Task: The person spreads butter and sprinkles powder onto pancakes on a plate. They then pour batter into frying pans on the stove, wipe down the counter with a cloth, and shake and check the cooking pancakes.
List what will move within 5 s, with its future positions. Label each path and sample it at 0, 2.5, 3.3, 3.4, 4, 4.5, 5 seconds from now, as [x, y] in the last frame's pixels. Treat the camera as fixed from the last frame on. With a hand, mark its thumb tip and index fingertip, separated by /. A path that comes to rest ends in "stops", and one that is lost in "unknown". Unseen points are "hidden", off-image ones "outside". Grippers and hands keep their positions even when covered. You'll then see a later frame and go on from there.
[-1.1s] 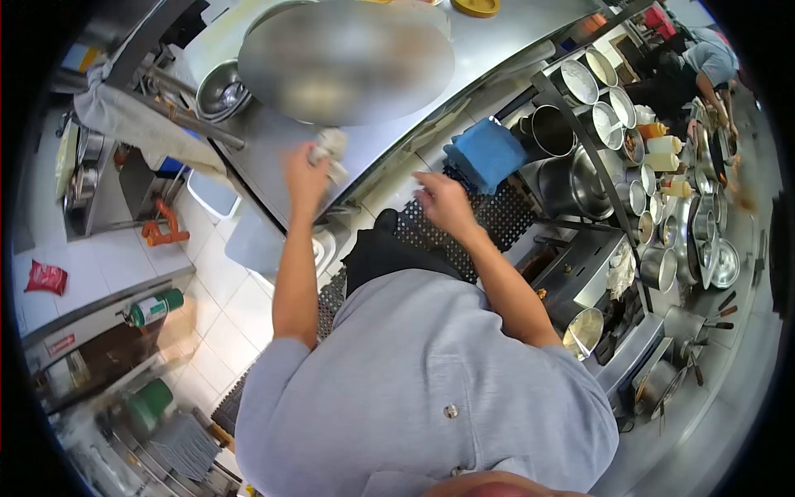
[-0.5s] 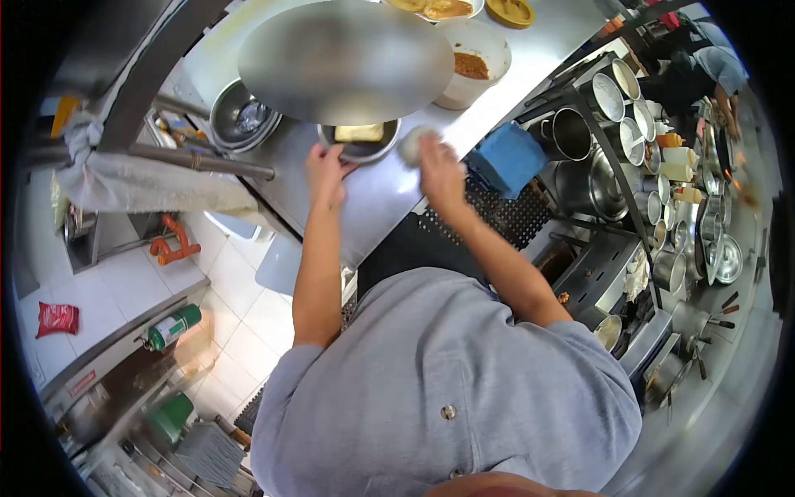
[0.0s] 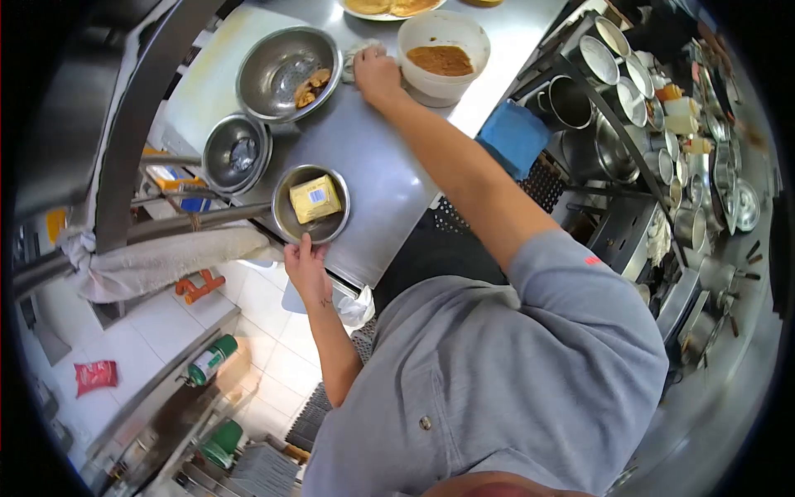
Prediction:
crumpled off-white cloth: [360, 58] [375, 149] stops
left hand: [305, 235]/[305, 241] [508, 169]/[500, 173] [450, 272]/[440, 280] [444, 270]/[436, 276] [467, 208]/[461, 207] [507, 152]/[503, 148] [499, 174]/[492, 164]
right hand: [359, 68]/[360, 58] [452, 356]/[450, 357] [457, 365]/[453, 364] [464, 362]/[461, 362] [504, 320]/[504, 317] [529, 245]/[527, 240] [525, 270]/[524, 262]

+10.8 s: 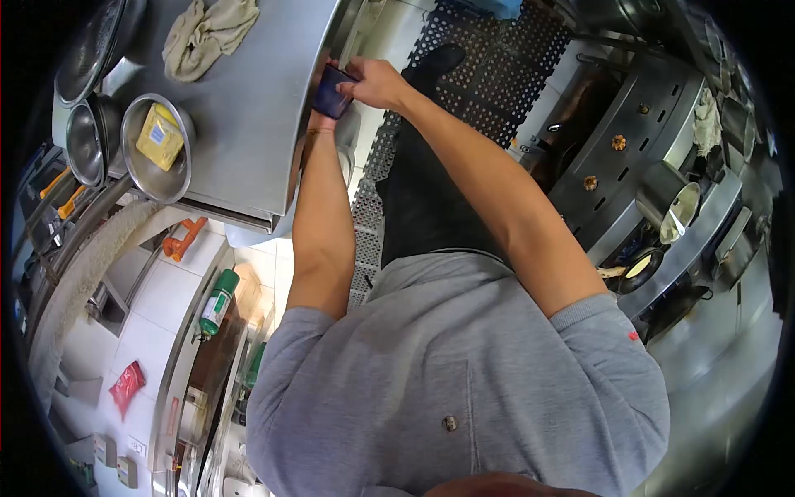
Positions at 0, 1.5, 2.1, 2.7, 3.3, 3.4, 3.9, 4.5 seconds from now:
black frying pan with wooden handle: [671, 311] [671, 311] [671, 311] [671, 311] [671, 311] [567, 376] [557, 374] [561, 382]
left hand: [310, 71]/[326, 53] [425, 185]/[457, 151] [464, 183]/[467, 169] [485, 158]/[483, 156] [432, 93]/[432, 87] [438, 97]/[439, 92] [439, 108]/[444, 103] [424, 110]/[428, 104]
right hand: [338, 91]/[350, 77] [513, 216]/[509, 215] [493, 225]/[489, 225] [462, 252]/[461, 248] [511, 335]/[508, 326] [531, 339]/[528, 329] [539, 332]/[535, 324] [532, 338]/[529, 329]

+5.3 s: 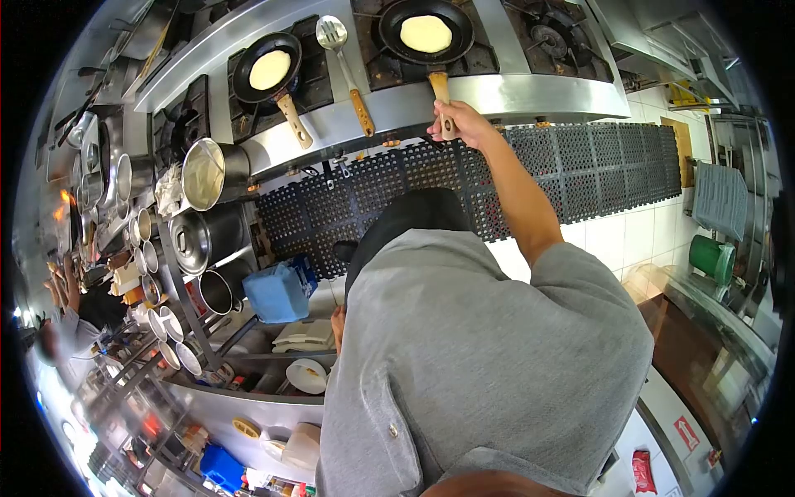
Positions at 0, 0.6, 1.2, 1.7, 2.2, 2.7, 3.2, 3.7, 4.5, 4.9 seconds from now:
left hand: [350, 310]/[347, 304] [352, 314]/[350, 309] [355, 316]/[353, 313] [356, 319]/[355, 316] [360, 318]/[360, 316] [370, 323]/[373, 319] [371, 343]/[378, 334] [303, 407]/[305, 401] [290, 446]/[292, 438] [253, 442]/[257, 436]
right hand: [437, 102]/[437, 115] [456, 109]/[465, 103] [454, 113]/[459, 112] [449, 109]/[453, 111] [445, 97]/[450, 100] [417, 143]/[413, 138] [383, 212]/[386, 205] [278, 310]/[276, 307] [272, 333]/[271, 330] [260, 307]/[260, 304]

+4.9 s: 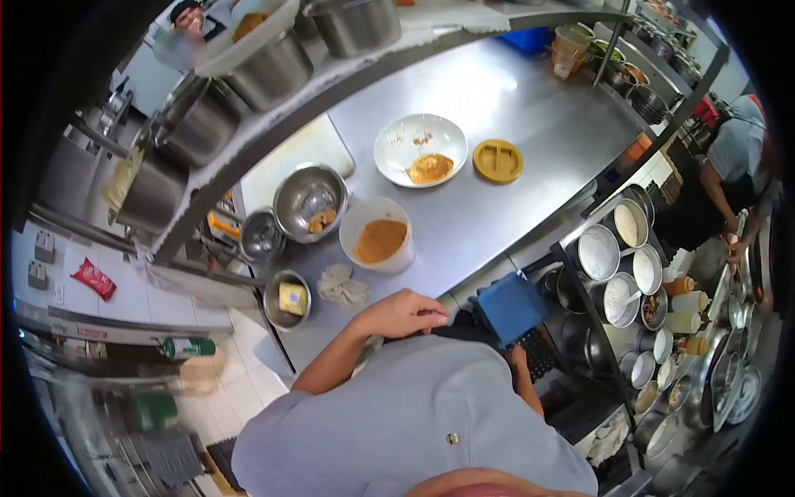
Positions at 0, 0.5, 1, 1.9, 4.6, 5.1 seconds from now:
left hand: [442, 321]/[443, 317] [415, 306]/[413, 297] [423, 318]/[416, 312] [404, 291]/[396, 272] unknown
right hand: [506, 349]/[509, 346] [510, 324]/[510, 323] [515, 325]/[514, 324] [497, 350]/[496, 346] unknown

